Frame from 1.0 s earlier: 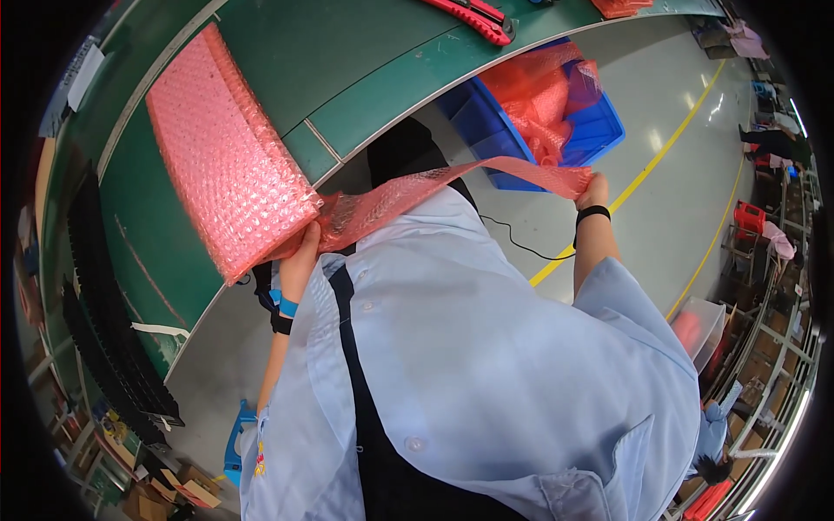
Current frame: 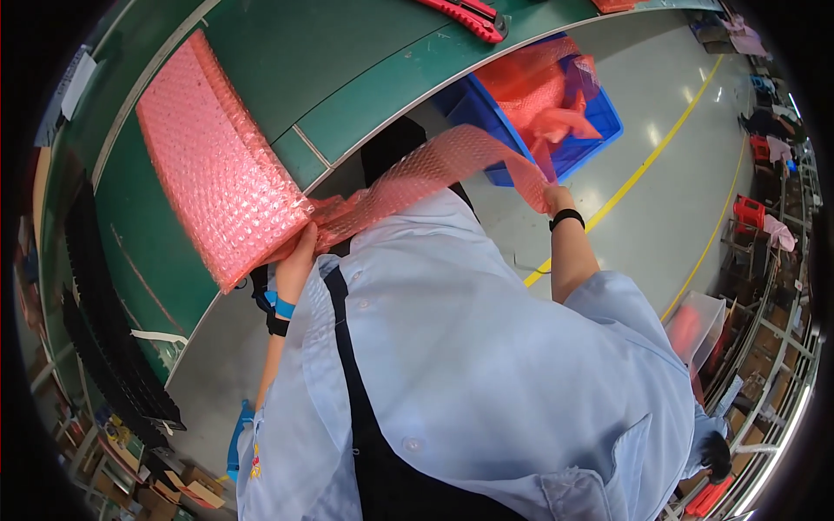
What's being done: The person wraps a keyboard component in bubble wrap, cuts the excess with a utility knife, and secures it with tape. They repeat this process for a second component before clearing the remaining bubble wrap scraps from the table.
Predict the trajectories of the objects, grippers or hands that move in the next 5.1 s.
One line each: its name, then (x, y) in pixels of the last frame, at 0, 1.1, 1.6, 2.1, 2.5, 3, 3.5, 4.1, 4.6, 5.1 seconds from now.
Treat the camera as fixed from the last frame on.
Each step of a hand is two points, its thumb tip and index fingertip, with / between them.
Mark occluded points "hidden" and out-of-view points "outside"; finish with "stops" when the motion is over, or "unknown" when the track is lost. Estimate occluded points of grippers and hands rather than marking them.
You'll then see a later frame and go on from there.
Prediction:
long pink bubble wrap strip: (437, 163) (553, 86) (480, 166) (518, 136) (481, 179) (542, 113) (485, 156) (450, 158) (450, 142) (444, 161)
right hand: (538, 179)/(546, 184) (673, 101)/(684, 89) (560, 164)/(554, 173) (691, 82)/(684, 85) (573, 149)/(570, 150) (770, 128)/(760, 100) (619, 105)/(614, 103) (565, 121)/(558, 116) (577, 141)/(575, 134) (553, 137)/(555, 140)

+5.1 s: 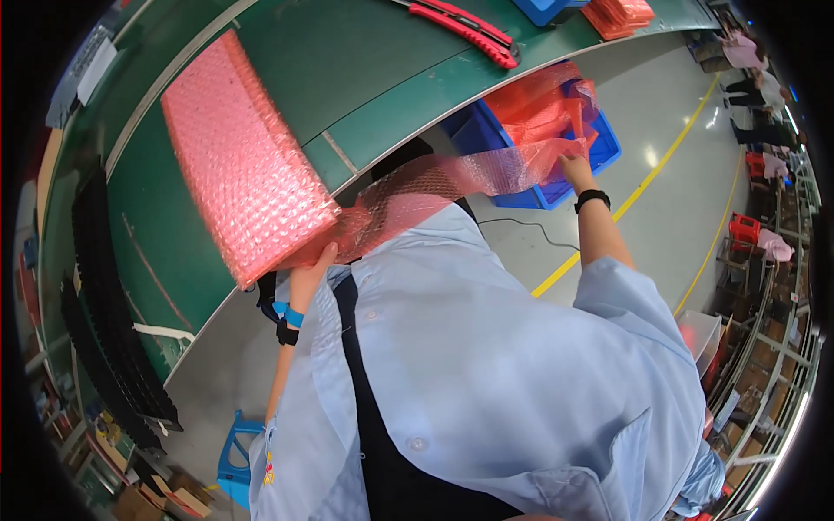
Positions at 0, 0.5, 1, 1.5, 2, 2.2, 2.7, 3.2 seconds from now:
bubble-wrapped keyboard component: (245, 163) (245, 163) (228, 151) (205, 128) (213, 97) (226, 84) (219, 87) (217, 95)
long pink bubble wrap strip: (450, 180) (344, 237) (340, 254) (303, 244) (315, 243) (318, 228) (305, 233) (287, 234)
left hand: (328, 248)/(323, 239) (346, 258)/(349, 243) (301, 257)/(313, 241) (300, 277)/(302, 245) (330, 272)/(334, 253) (338, 268)/(341, 252) (325, 273)/(335, 231) (311, 270)/(316, 227)
right hand: (553, 158)/(555, 160) (383, 230)/(372, 189) (295, 239)/(256, 213) (295, 191)/(260, 168) (323, 174)/(298, 142) (334, 169)/(320, 131) (322, 175)/(304, 113) (305, 185)/(290, 115)

